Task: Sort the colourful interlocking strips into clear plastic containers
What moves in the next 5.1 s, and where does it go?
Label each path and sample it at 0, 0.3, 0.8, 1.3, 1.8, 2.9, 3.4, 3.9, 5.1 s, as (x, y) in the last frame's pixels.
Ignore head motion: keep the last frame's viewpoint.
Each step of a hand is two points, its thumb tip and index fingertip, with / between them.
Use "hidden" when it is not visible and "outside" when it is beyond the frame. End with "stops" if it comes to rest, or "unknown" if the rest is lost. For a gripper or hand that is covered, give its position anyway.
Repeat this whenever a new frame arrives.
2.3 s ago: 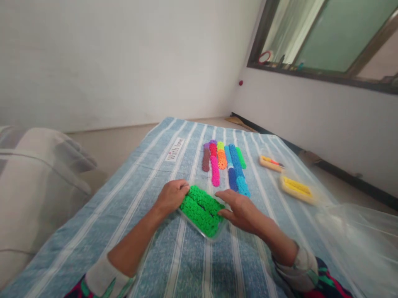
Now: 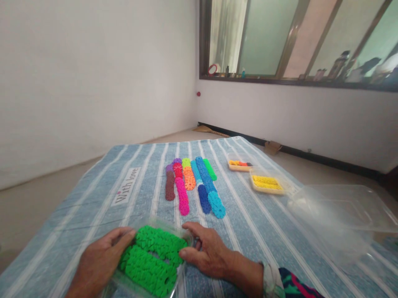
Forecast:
clear plastic container with green strips: (151, 261) (152, 261) (153, 263) (156, 262) (153, 264) (158, 268) (160, 269) (160, 270) (155, 268)
left hand: (136, 230)/(137, 235) (135, 230)/(136, 236) (137, 232)/(138, 239) (138, 234)/(139, 241) (139, 232)/(140, 239) (142, 233)/(142, 240) (143, 236)/(143, 242) (143, 237)/(143, 243) (143, 232)/(144, 231)
right hand: (179, 258)/(180, 230) (180, 258)/(180, 231) (181, 258)/(180, 232) (183, 257)/(182, 232) (184, 246)/(180, 234) (186, 242)/(188, 252) (186, 243)/(189, 255) (187, 244)/(193, 256) (184, 241)/(187, 252)

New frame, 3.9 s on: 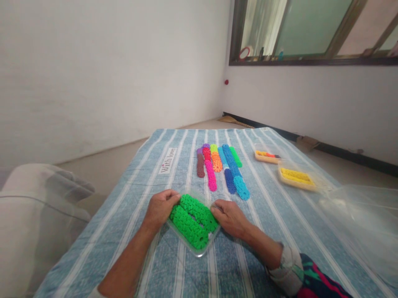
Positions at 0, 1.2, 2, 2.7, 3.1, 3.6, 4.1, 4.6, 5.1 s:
left hand: (182, 196)/(180, 201) (181, 193)/(180, 193) stops
right hand: (213, 209)/(217, 219) (211, 207)/(213, 216) (211, 208)/(213, 217) (211, 208)/(214, 217) (210, 207)/(213, 216) (210, 206)/(211, 214) (209, 207)/(211, 214) (210, 207)/(212, 216) (211, 209)/(215, 218)

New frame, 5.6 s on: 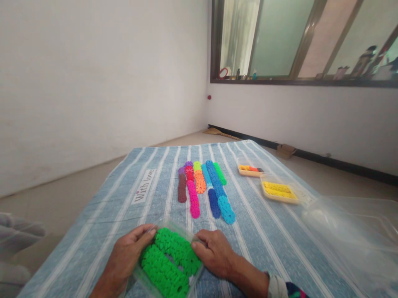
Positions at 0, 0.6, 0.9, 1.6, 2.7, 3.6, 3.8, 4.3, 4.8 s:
clear plastic container with green strips: (169, 262) (169, 261) (169, 262) (169, 264) (170, 266) (173, 269) (173, 266) (177, 247) (232, 204)
left hand: (158, 230)/(157, 229) (158, 231)/(157, 230) (159, 230)/(158, 229) (158, 231)/(158, 230) (159, 230)/(160, 231) (161, 232)/(161, 231) (161, 231)/(160, 232) (165, 222)/(163, 221) (195, 197)/(193, 197)
right hand: (195, 246)/(200, 255) (194, 247)/(200, 255) (195, 247)/(201, 255) (195, 247)/(201, 256) (195, 246)/(201, 257) (196, 244)/(202, 258) (196, 243)/(202, 257) (202, 230)/(211, 241) (250, 199)/(255, 211)

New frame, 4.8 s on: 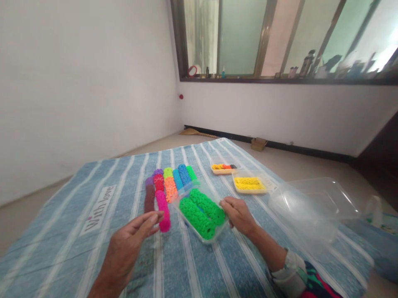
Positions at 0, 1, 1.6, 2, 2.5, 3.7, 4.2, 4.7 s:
clear plastic container with green strips: (201, 213) (221, 197) (222, 200) stops
clear plastic container with yellow, orange and black strips: (223, 168) (223, 168) (223, 168) (223, 168) (222, 169) (164, 276) (162, 284) (158, 286)
yellow, orange and black interlocking strip: (224, 166) (224, 166) (224, 166) (224, 166) (222, 168) (165, 267) (160, 278) (155, 281)
left hand: (158, 215)/(160, 214) (172, 226)/(172, 230) (171, 229)/(173, 233) (171, 231)/(173, 235) (171, 231)/(174, 237) (114, 263)/(121, 259) (142, 286)/(155, 272) (150, 283)/(156, 285)
right hand: (221, 203)/(227, 214) (237, 193)/(239, 203) (237, 173)/(238, 176) (233, 170)/(232, 171) (226, 172)/(228, 171) (185, 290)/(184, 296) outside (164, 284)/(159, 285)

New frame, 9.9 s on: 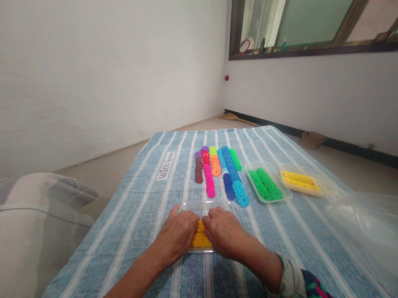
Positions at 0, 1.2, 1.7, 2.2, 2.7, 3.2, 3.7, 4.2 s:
left hand: (193, 224)/(195, 232) (188, 223)/(196, 224) (181, 210)/(189, 204) (182, 213)/(187, 203) (183, 215)/(188, 204) (182, 215)/(186, 201) (183, 214)/(184, 201) (178, 212)/(184, 200)
right hand: (206, 230)/(206, 228) (219, 214)/(212, 214) (229, 208)/(219, 206) (223, 229)/(218, 226) (224, 229)/(219, 229) (232, 202)/(226, 200) (232, 205)/(227, 204) (228, 210)/(224, 212)

